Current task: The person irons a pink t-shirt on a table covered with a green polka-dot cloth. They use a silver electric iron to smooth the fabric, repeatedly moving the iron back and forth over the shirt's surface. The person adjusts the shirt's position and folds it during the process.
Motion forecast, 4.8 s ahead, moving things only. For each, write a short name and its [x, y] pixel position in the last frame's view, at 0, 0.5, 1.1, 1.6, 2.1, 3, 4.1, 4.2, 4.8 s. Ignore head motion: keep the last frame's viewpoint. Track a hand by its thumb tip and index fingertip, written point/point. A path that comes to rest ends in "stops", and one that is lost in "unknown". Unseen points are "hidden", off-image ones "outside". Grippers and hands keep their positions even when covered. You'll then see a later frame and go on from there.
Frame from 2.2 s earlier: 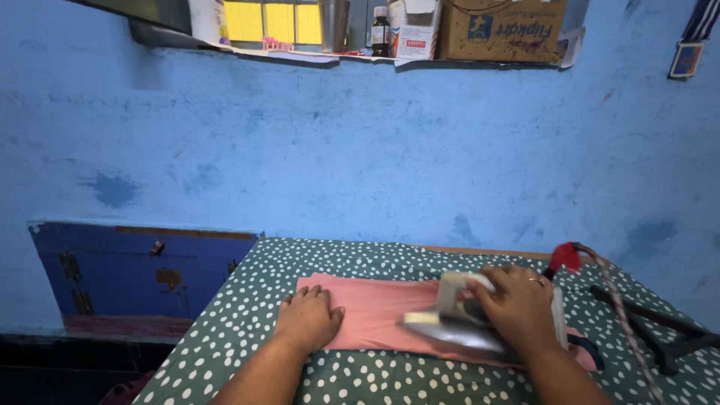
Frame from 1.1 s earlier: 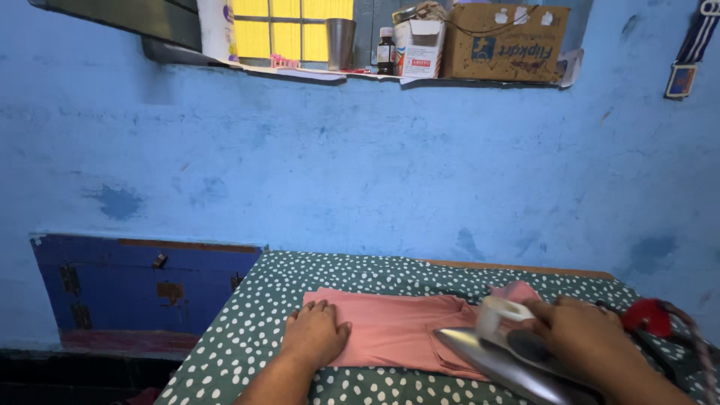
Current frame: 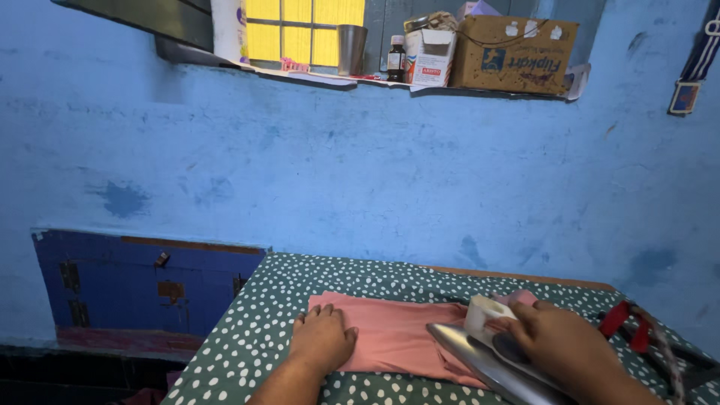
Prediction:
silver electric iron with white handle: [506, 357] [519, 354] [516, 357] [459, 353] [377, 339] [377, 365] [392, 332] stops
pink t-shirt: [433, 340] [433, 340] [433, 340] [433, 340] [433, 340] [455, 341] stops
left hand: [353, 328]/[335, 313] [353, 329]/[335, 316] [364, 319]/[359, 309] [458, 294]/[476, 305] [399, 342]/[406, 313] [369, 372]/[370, 350] [396, 310]/[417, 292] [397, 313]/[412, 292] [400, 317]/[400, 293]
right hand: [510, 323]/[511, 305] [519, 315]/[532, 314] [528, 351]/[519, 316] [445, 284]/[448, 263] [521, 332]/[516, 319] [459, 350]/[467, 348] [464, 340]/[466, 340] [464, 342]/[464, 341] [462, 340]/[459, 339]

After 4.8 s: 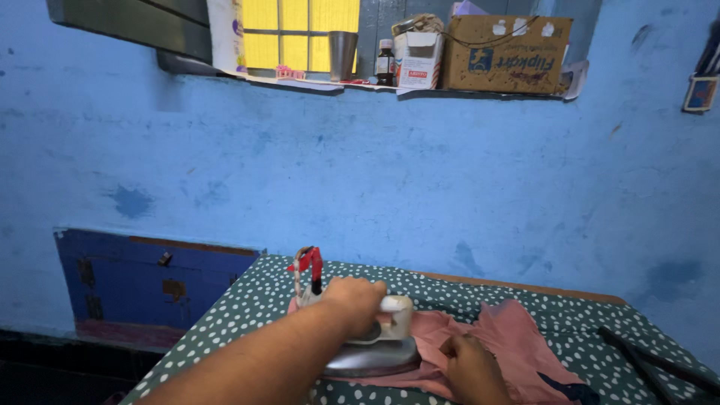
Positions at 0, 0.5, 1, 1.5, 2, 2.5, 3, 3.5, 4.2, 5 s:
left hand: [374, 325]/[378, 300] [384, 323]/[387, 303] [386, 326]/[388, 302] [378, 323]/[381, 302] [396, 333]/[385, 311] [411, 309]/[389, 298] [405, 305]/[382, 294] [398, 330]/[389, 312] [392, 322]/[383, 304] [380, 313]/[370, 293]
right hand: [449, 353]/[447, 352] [448, 353]/[448, 360] [491, 344]/[481, 337] [536, 343]/[535, 335] [559, 343]/[565, 339] [546, 343]/[545, 337] [528, 342]/[528, 339] [525, 339]/[523, 336] [515, 339]/[519, 335] [431, 384]/[433, 341]

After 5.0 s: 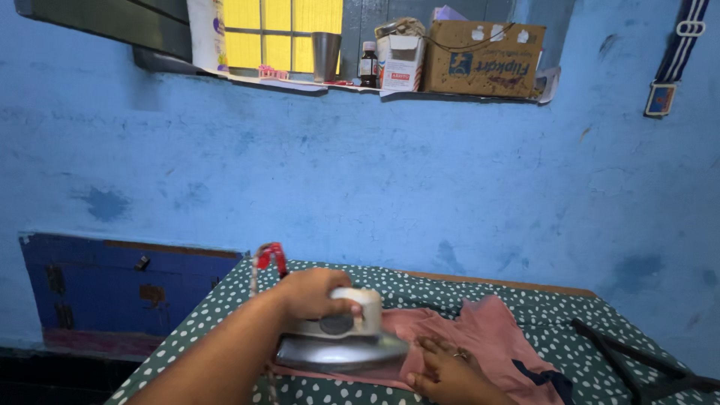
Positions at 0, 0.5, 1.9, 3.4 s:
silver electric iron with white handle: [334, 335] [338, 332] [342, 331] [354, 335]
left hand: [358, 310]/[348, 291] [364, 308]/[349, 291] [379, 304]/[357, 293] [388, 316]/[371, 295]
right hand: [409, 379]/[411, 337] [428, 386]/[429, 380] [482, 331]/[485, 332] [508, 326]/[518, 329]

